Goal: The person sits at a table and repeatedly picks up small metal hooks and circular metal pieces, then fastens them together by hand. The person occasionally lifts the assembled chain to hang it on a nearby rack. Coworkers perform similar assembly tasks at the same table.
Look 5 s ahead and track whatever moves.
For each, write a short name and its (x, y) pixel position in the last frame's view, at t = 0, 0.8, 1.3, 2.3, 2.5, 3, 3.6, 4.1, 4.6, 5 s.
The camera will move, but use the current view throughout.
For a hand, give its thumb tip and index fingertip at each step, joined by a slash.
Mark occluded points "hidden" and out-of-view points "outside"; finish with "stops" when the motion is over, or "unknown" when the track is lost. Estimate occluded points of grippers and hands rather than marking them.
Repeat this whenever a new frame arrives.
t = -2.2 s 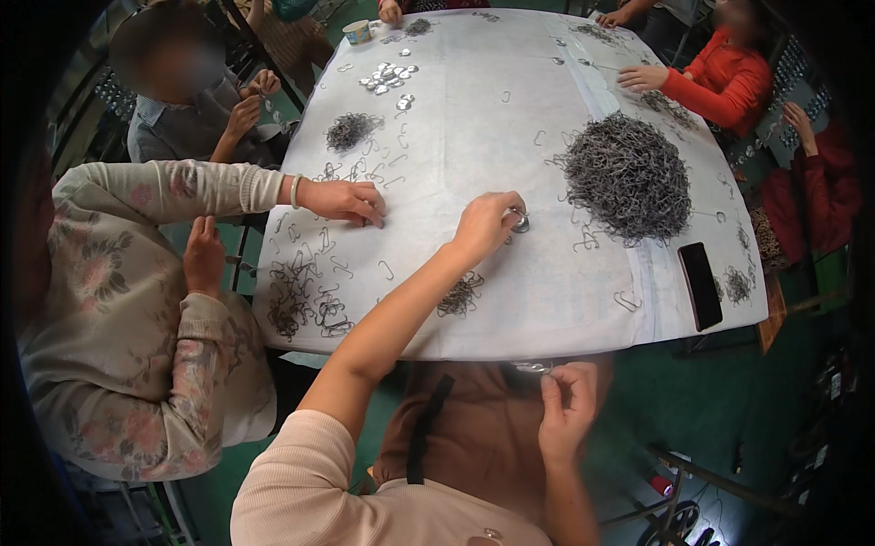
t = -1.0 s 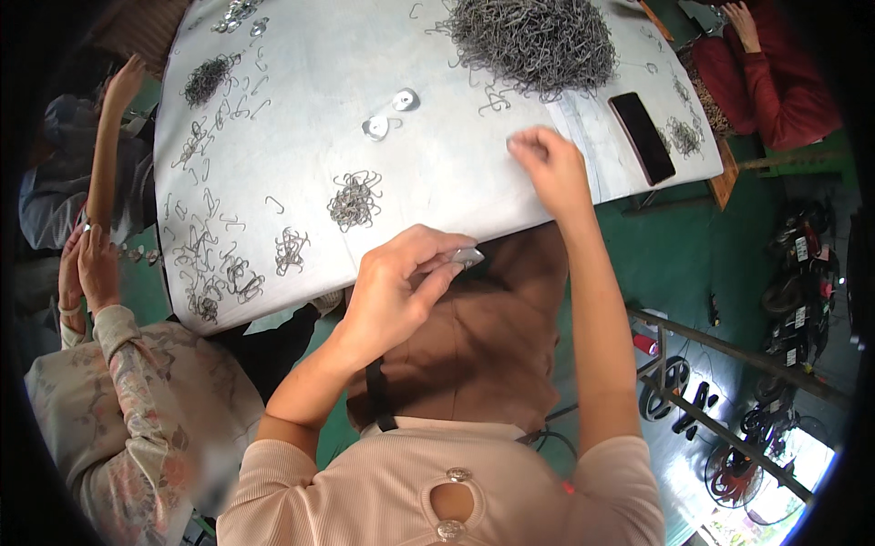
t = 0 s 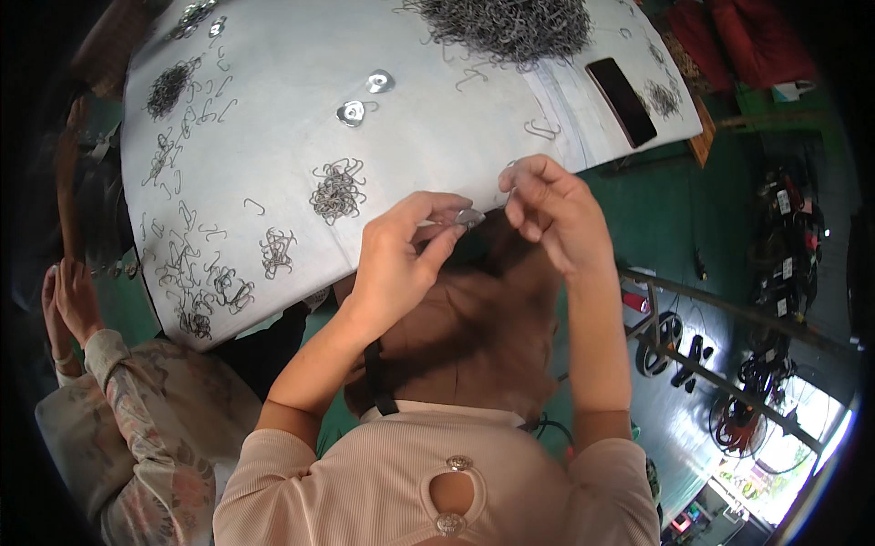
chain of linked metal discs: (469, 220) (650, 272) (740, 424) outside outside outside outside outside outside outside
shiny metal disc: (469, 217) (733, 295) hidden hidden hidden hidden hidden hidden hidden hidden
small wire hook: (511, 177) (767, 314) hidden hidden hidden hidden hidden hidden hidden outside
left hand: (453, 230)/(461, 203) (526, 170)/(538, 159) (508, 159)/(530, 161) (522, 159)/(532, 162) (514, 153)/(526, 156) (513, 159)/(526, 163) (511, 153)/(523, 156) (505, 127)/(525, 117) (492, 129)/(516, 113) (490, 139)/(497, 142)
right hand: (517, 173)/(506, 178) (775, 326)/(775, 307) unknown

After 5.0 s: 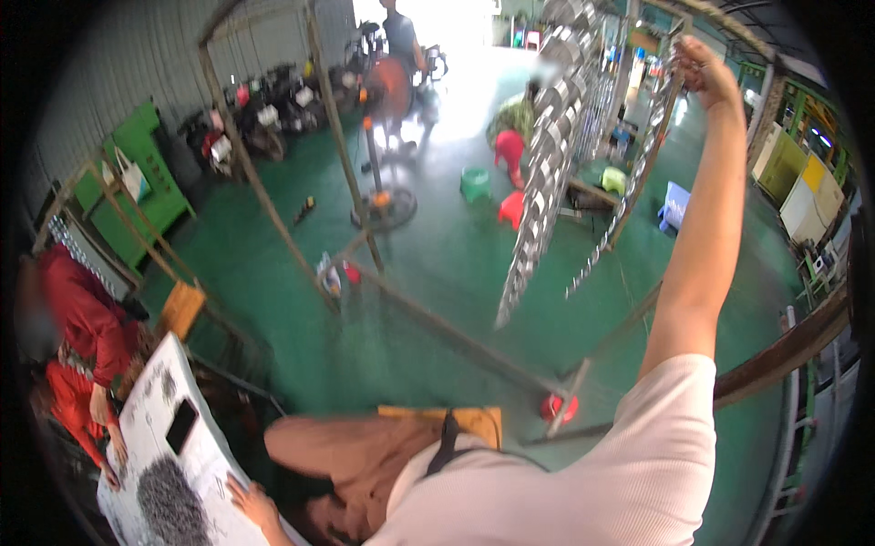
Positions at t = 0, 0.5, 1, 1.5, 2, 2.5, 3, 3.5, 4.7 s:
chain of linked metal discs: (637, 180) (583, 271) (557, 297) (563, 250) (577, 233) (619, 150) (615, 131) (580, 149) (541, 235)
small wire hook: (678, 45) (650, 149) (616, 214) (573, 235) (614, 152) (646, 32) outside hidden hidden
left hand: (258, 495)/(258, 490) (258, 495)/(261, 493) (481, 305)/(484, 277) (569, 266)/(563, 253) (551, 240)/(550, 205) (411, 224)/(420, 203) (364, 265)/(370, 251) (335, 291)/(341, 279) (309, 313)/(315, 308)
right hand: (683, 34)/(678, 35) (656, 128)/(656, 129) (618, 215)/(616, 210) (576, 235)/(582, 231) (610, 164)/(613, 163) (648, 31)/(643, 31) outside outside (581, 253)/(583, 254)

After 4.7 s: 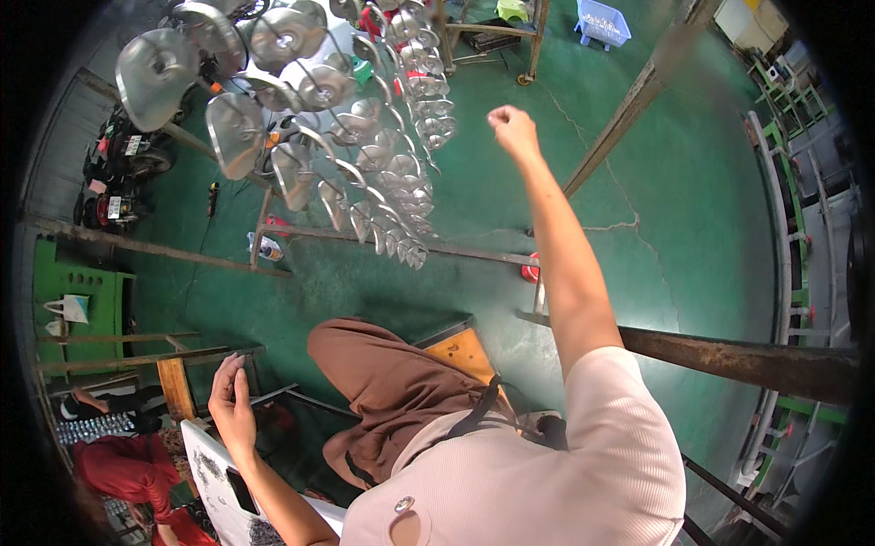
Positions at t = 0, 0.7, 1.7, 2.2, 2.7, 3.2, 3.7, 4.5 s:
left hand: (237, 373)/(239, 360) (280, 474)/(275, 466) (338, 510)/(330, 508) (333, 530)/(330, 528) outside outside outside outside
right hand: (488, 118)/(492, 116) (517, 306)/(522, 301) outside outside (356, 523)/(358, 528) (355, 520)/(356, 525) (353, 526)/(355, 529) (348, 525)/(353, 527)

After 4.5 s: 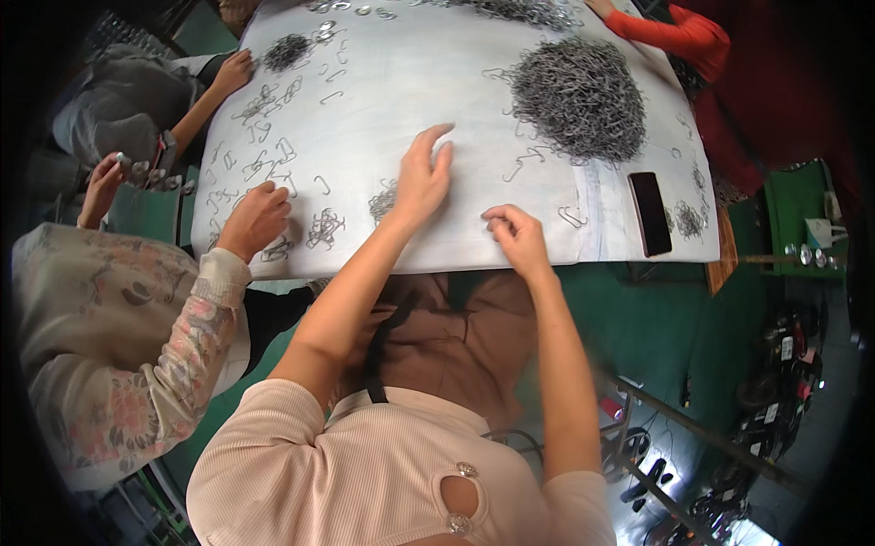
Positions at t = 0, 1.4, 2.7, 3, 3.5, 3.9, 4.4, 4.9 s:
left hand: (447, 146)/(448, 127) (364, 205)/(364, 182) (276, 278)/(279, 258) (309, 251)/(317, 233) (320, 232)/(325, 216) (326, 232)/(330, 216) (291, 244)/(274, 224) (305, 242)/(294, 220)
right hand: (494, 222)/(486, 217) (504, 171)/(498, 169) (422, 178)/(410, 176) (425, 177)/(418, 176) (391, 185)/(402, 177) (412, 182)/(416, 186) (450, 170)/(462, 139) (382, 212)/(377, 189)

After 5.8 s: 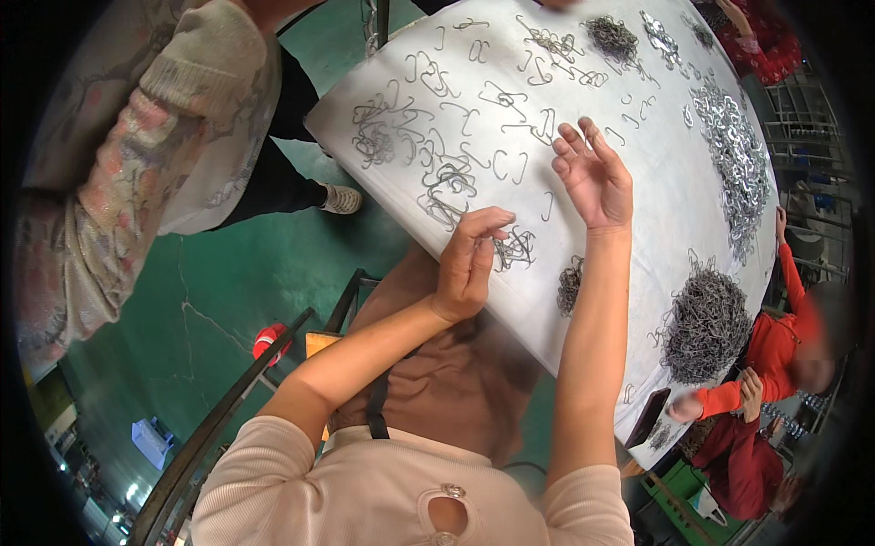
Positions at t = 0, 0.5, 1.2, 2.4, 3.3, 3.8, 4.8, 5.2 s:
handful of wire hooks: hidden hidden hidden (459, 173) (439, 192) (410, 256) (351, 236) (335, 228)
left hand: (487, 240)/(503, 216) (497, 246)/(517, 237) (408, 102)/(435, 93) (432, 134)/(464, 130) (409, 155)/(442, 151) (385, 212)/(420, 221) (331, 210)/(358, 208) (313, 203)/(336, 198)
right hand: (596, 131)/(576, 118) (452, 89)/(464, 86) (480, 90)/(485, 97) (483, 81)/(485, 84) (470, 127)/(470, 125) (426, 91)/(409, 82) (457, 98)/(453, 90) (517, 116)/(511, 107)

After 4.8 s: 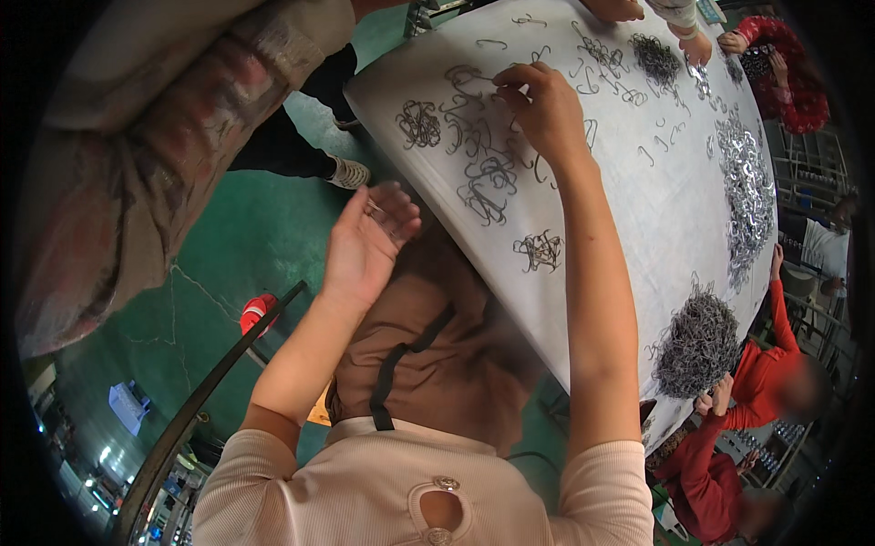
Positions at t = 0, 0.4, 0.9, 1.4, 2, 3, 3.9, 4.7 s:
handful of wire hooks: (377, 216) (361, 205) (367, 210) (371, 209) (376, 209) (382, 214) (398, 218) hidden
left hand: (359, 185)/(389, 187) (340, 176)/(366, 174) (345, 182)/(371, 179) (350, 183)/(376, 181) (355, 182)/(381, 180) (359, 182)/(393, 178) (380, 181)/(420, 170) (506, 214)/(520, 190)
right hand: (504, 91)/(501, 82) (559, 119)/(554, 109) (569, 133)/(546, 111) (566, 142)/(568, 137) (526, 158)/(530, 160) (518, 163)/(521, 162) (629, 151)/(635, 142) (551, 243)/(553, 238)

